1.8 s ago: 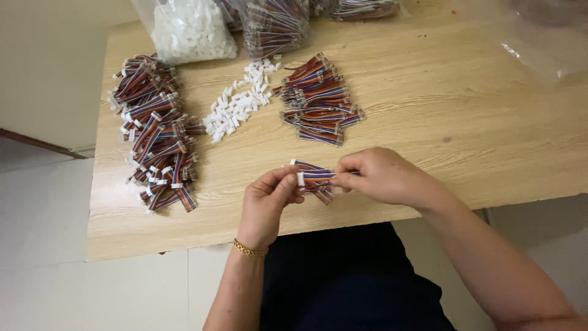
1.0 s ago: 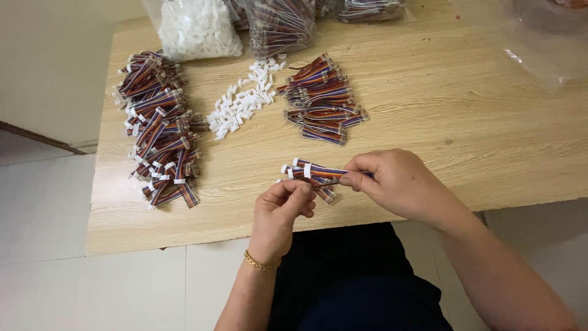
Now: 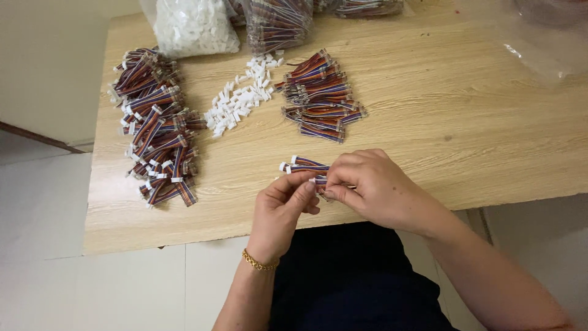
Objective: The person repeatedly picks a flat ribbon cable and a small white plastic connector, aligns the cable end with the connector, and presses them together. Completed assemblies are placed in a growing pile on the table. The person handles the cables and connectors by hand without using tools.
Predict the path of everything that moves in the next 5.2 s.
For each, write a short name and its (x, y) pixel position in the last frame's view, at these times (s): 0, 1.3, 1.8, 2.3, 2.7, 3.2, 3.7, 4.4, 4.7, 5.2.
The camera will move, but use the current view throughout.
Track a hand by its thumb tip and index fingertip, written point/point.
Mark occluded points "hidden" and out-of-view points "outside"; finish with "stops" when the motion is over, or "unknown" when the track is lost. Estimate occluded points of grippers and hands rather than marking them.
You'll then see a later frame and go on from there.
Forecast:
multicolored ribbon cable with white connector: (322, 182) (325, 186) (325, 188) (324, 187) (324, 187) (323, 185) (323, 183) (321, 184) (317, 169) (315, 162)
left hand: (311, 185)/(314, 174) (311, 188)/(315, 180) (309, 188)/(315, 182) (309, 186)/(316, 181) (309, 187)/(315, 179) (311, 186)/(315, 178) (314, 186)/(315, 176) (313, 187)/(316, 180) (300, 172)/(300, 163) (292, 163)/(292, 153)
right hand: (325, 192)/(335, 193) (331, 189)/(343, 195) (329, 195)/(341, 200) (330, 196)/(343, 199) (330, 191)/(343, 196) (328, 188)/(340, 194) (329, 186)/(339, 191) (325, 187)/(334, 191) (334, 167)/(329, 159) (332, 150)/(337, 131)

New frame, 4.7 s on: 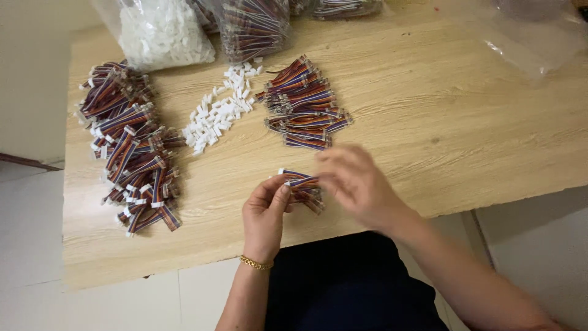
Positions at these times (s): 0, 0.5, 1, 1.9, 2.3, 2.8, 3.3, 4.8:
multicolored ribbon cable: hidden (308, 144) (308, 148) (325, 176) (323, 180) (330, 182) (327, 187) (308, 196)
left hand: (287, 188)/(287, 178) (278, 180)/(277, 169) (281, 171)/(282, 162) (320, 187)/(325, 182) (323, 192)/(328, 190) (319, 194)/(324, 199) (310, 200)/(312, 204) (303, 194)/(303, 195)
right hand: (321, 183)/(316, 176) (319, 160)/(323, 140) (317, 164)/(327, 149) (329, 163)/(321, 157) (330, 183)/(320, 161) (341, 178)/(326, 153) (344, 175)/(329, 158) (312, 194)/(313, 200)

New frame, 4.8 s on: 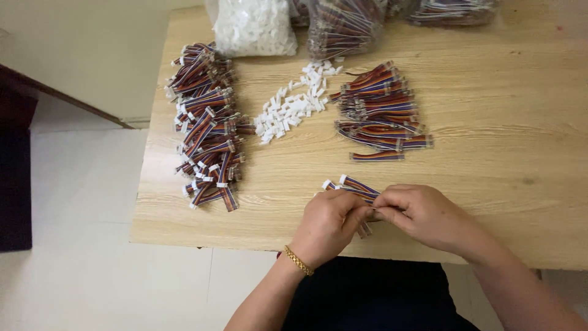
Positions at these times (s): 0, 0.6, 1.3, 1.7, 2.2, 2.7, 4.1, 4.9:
multicolored ribbon cable: (373, 211) (373, 196) (388, 214) (401, 237) (406, 250) (399, 245) stops
small white plastic connector: hidden (262, 140) (334, 184) (367, 216) (377, 234) stops
left hand: (369, 208)/(368, 208) (272, 141)/(259, 139) (333, 192)/(335, 179) (363, 220)/(369, 205) (373, 235)/(383, 218) (373, 236)/(383, 219) (372, 237)/(380, 223) (372, 236)/(379, 224)
right hand: (377, 209)/(376, 216) (369, 197)/(371, 203) (384, 214)/(386, 222) (403, 240)/(406, 249) (407, 254)/(416, 262) (403, 253)/(410, 263) (406, 250)/(412, 256) (405, 248)/(415, 256)

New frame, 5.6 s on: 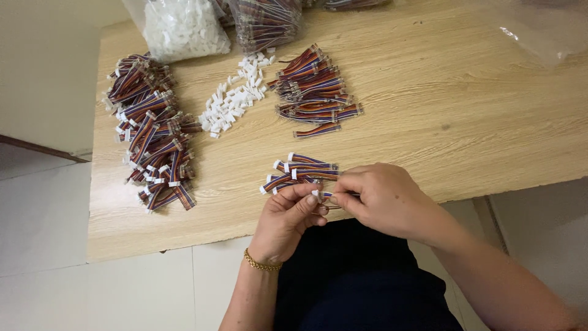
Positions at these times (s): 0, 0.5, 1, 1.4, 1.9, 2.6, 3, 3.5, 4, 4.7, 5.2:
multicolored ribbon cable: (334, 195) (334, 194) (333, 194) (331, 193) (330, 192) (329, 193) (329, 192) (335, 192) (348, 183) (326, 147) (295, 129)
small white plastic connector: (316, 194) (318, 193) (318, 192) (315, 191) (316, 190) (316, 191) (314, 191) (320, 190) (332, 179) (310, 148) (283, 133)
left hand: (315, 198)/(319, 188) (317, 197)/(322, 188) (317, 195)/(323, 189) (314, 194)/(320, 188) (315, 193)/(322, 186) (317, 194)/(321, 187) (315, 194)/(321, 188) (321, 194)/(326, 185) (331, 183)/(339, 174) (309, 153)/(315, 144) (284, 138)/(290, 132)
right hand: (338, 196)/(348, 201) (338, 193)/(344, 199) (338, 196)/(346, 201) (334, 193)/(342, 198) (334, 192)/(344, 198) (335, 194)/(348, 198) (335, 193)/(344, 196) (343, 191)/(353, 198) (357, 185)/(362, 192) (332, 149)/(339, 151) (296, 123)/(300, 129)

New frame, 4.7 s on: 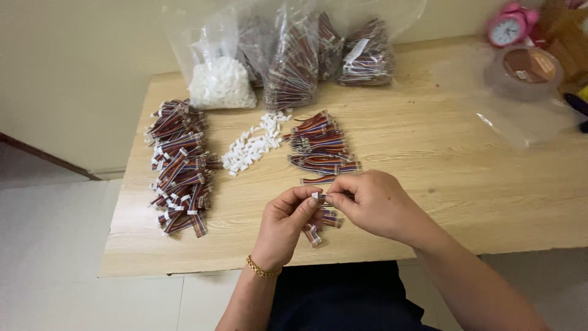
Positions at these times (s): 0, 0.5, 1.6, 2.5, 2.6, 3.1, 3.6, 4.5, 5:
multicolored ribbon cable: (328, 197) (305, 180) (300, 179) (302, 178) (303, 179) (304, 180) (308, 181) (308, 184) (306, 192)
small white plastic connector: (315, 196) (294, 181) (290, 181) (293, 179) (295, 179) (297, 180) (300, 181) (300, 185) (300, 192)
left hand: (314, 200)/(319, 193) (295, 185)/(300, 181) (289, 184)/(296, 181) (294, 183)/(300, 180) (294, 183)/(300, 180) (298, 185)/(303, 179) (301, 186)/(304, 179) (300, 188)/(304, 183) (300, 198)/(304, 192)
right hand: (333, 199)/(338, 202) (307, 176)/(309, 181) (299, 176)/(301, 180) (306, 173)/(307, 179) (305, 173)/(309, 179) (305, 177)/(313, 180) (308, 179)/(317, 186) (308, 179)/(319, 186) (306, 191)/(319, 196)

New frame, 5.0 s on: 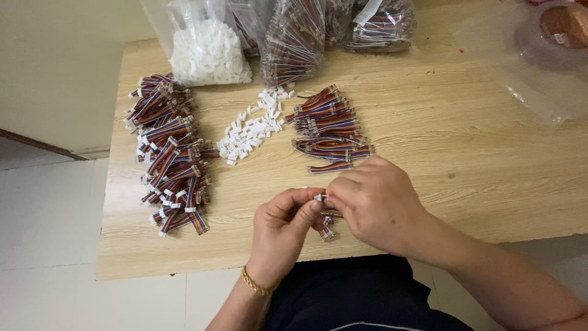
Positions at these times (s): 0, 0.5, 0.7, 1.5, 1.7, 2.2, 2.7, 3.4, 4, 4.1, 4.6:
multicolored ribbon cable: (325, 198) (329, 169) (337, 168) (337, 168) (329, 167) (326, 174) (324, 171) (328, 174) (329, 181) stops
small white plastic connector: (318, 197) (295, 169) (303, 168) (302, 165) (295, 165) (292, 168) (299, 169) (314, 172) (318, 181) (317, 181) (313, 183)
left hand: (319, 205)/(322, 196) (294, 171)/(297, 161) (286, 171)/(295, 165) (295, 174)/(304, 178) (313, 182)/(315, 178) (322, 179)/(324, 186) (306, 181)/(308, 184) (313, 188)/(318, 187) (316, 183)/(318, 174) (315, 183)/(318, 175) (312, 189)/(315, 179)
right hand: (325, 198)/(341, 203) (347, 178)/(345, 177) (356, 174)/(354, 180) (356, 176)/(355, 179) (350, 179)/(349, 183) (341, 181)/(346, 180) (343, 167)/(336, 155) (330, 185)/(334, 190) (330, 190)/(337, 194) (330, 191)/(339, 196) (331, 196)/(339, 198)

